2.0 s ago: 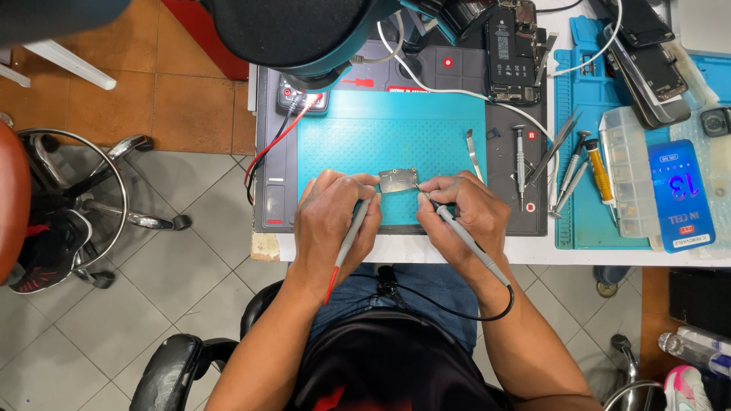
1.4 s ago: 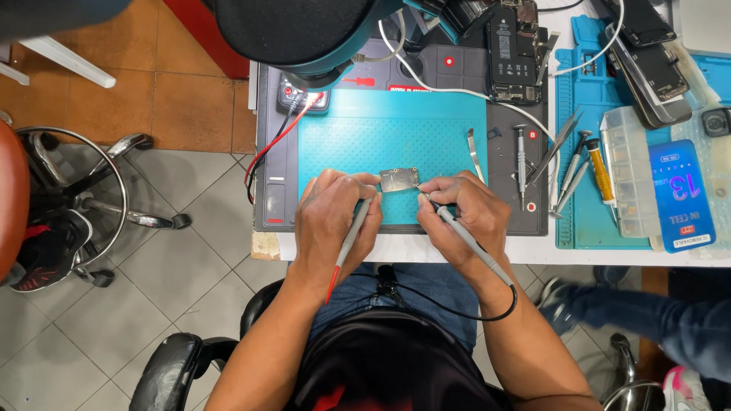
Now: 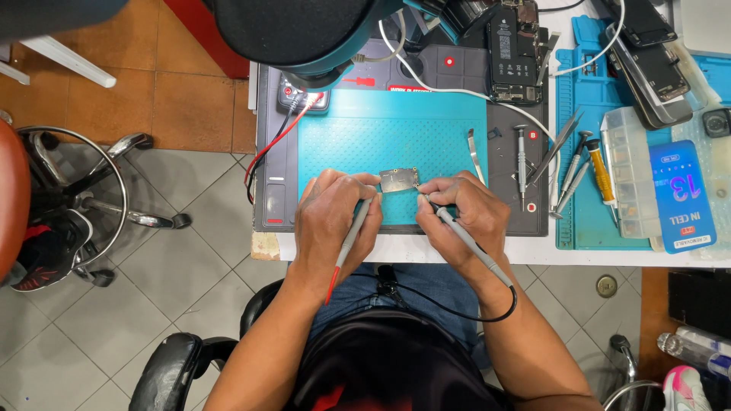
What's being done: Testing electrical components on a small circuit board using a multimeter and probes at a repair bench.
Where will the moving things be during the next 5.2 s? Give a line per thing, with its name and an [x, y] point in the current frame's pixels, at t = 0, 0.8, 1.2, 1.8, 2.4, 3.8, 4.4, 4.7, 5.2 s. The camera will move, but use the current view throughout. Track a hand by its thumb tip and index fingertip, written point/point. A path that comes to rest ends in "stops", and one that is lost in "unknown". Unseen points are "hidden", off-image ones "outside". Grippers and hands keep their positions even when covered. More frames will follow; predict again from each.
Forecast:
gray multimeter probe with black lead: [466, 237] [466, 238] [466, 238] [465, 238] [466, 240] [452, 221] stops
right hand: [421, 189]/[432, 203] [420, 189]/[431, 203] [420, 190]/[431, 201] [420, 189]/[431, 202] [420, 191]/[431, 204] [398, 180]/[412, 189] stops

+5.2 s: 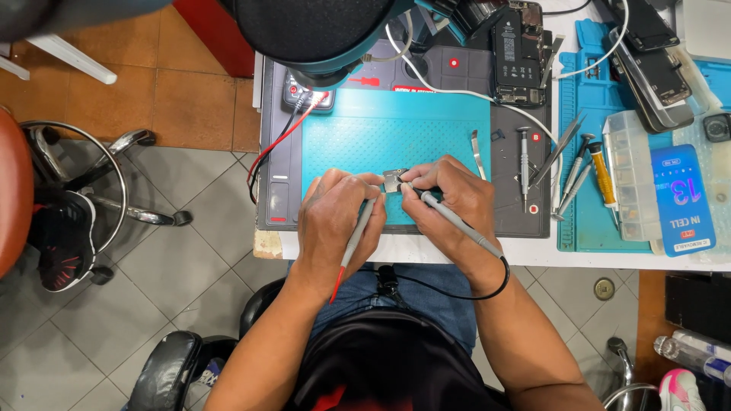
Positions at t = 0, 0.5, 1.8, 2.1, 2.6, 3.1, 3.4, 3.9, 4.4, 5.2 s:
gray multimeter probe with red lead: [358, 234] [357, 235] [353, 231] [348, 219] [352, 178] [347, 192] [344, 190] [342, 207] [343, 204] [365, 236]
gray multimeter probe with black lead: [456, 220] [454, 215] [469, 218] [509, 213] [502, 216] [474, 236] [474, 259] [480, 242] [477, 219] [465, 226]
left hand: [376, 194]/[377, 199] [376, 193]/[377, 199] [377, 191]/[377, 194] [377, 188]/[374, 190] [383, 177]/[382, 168] [380, 196]/[380, 186] [377, 192]/[376, 183] [381, 204]/[377, 196] [382, 190]/[380, 185] [388, 195]/[386, 196]
right hand: [400, 181]/[415, 190] [399, 179]/[414, 187] [413, 178]/[428, 185] [444, 172]/[460, 178] [433, 177]/[452, 180] [425, 186]/[436, 195] [422, 208]/[436, 214] [424, 193]/[436, 197] [423, 172]/[435, 178] [414, 176]/[428, 183]

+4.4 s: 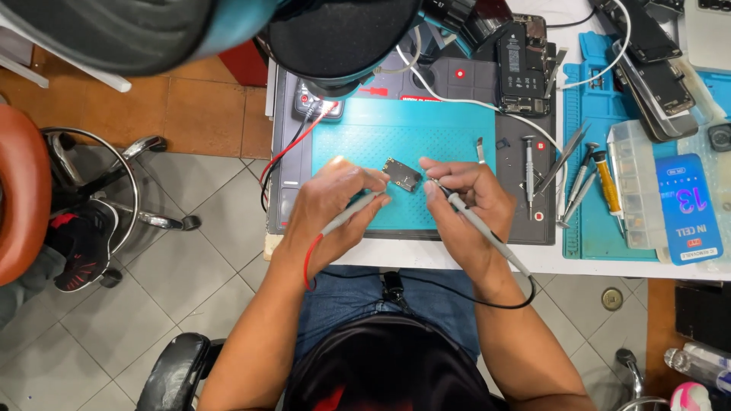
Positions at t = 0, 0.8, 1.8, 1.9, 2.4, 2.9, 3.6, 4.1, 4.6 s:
gray multimeter probe with red lead: [351, 211] [372, 242] stops
gray multimeter probe with black lead: [481, 227] [470, 234] [467, 241] [467, 241] [463, 240] [460, 239] [457, 234] stops
left hand: [388, 198]/[387, 193] [394, 203]/[392, 204] [394, 205]/[391, 209] stops
right hand: [428, 181]/[440, 187] [420, 184]/[433, 192] [415, 191]/[432, 203] [416, 191]/[431, 203] [410, 191]/[426, 204] stops

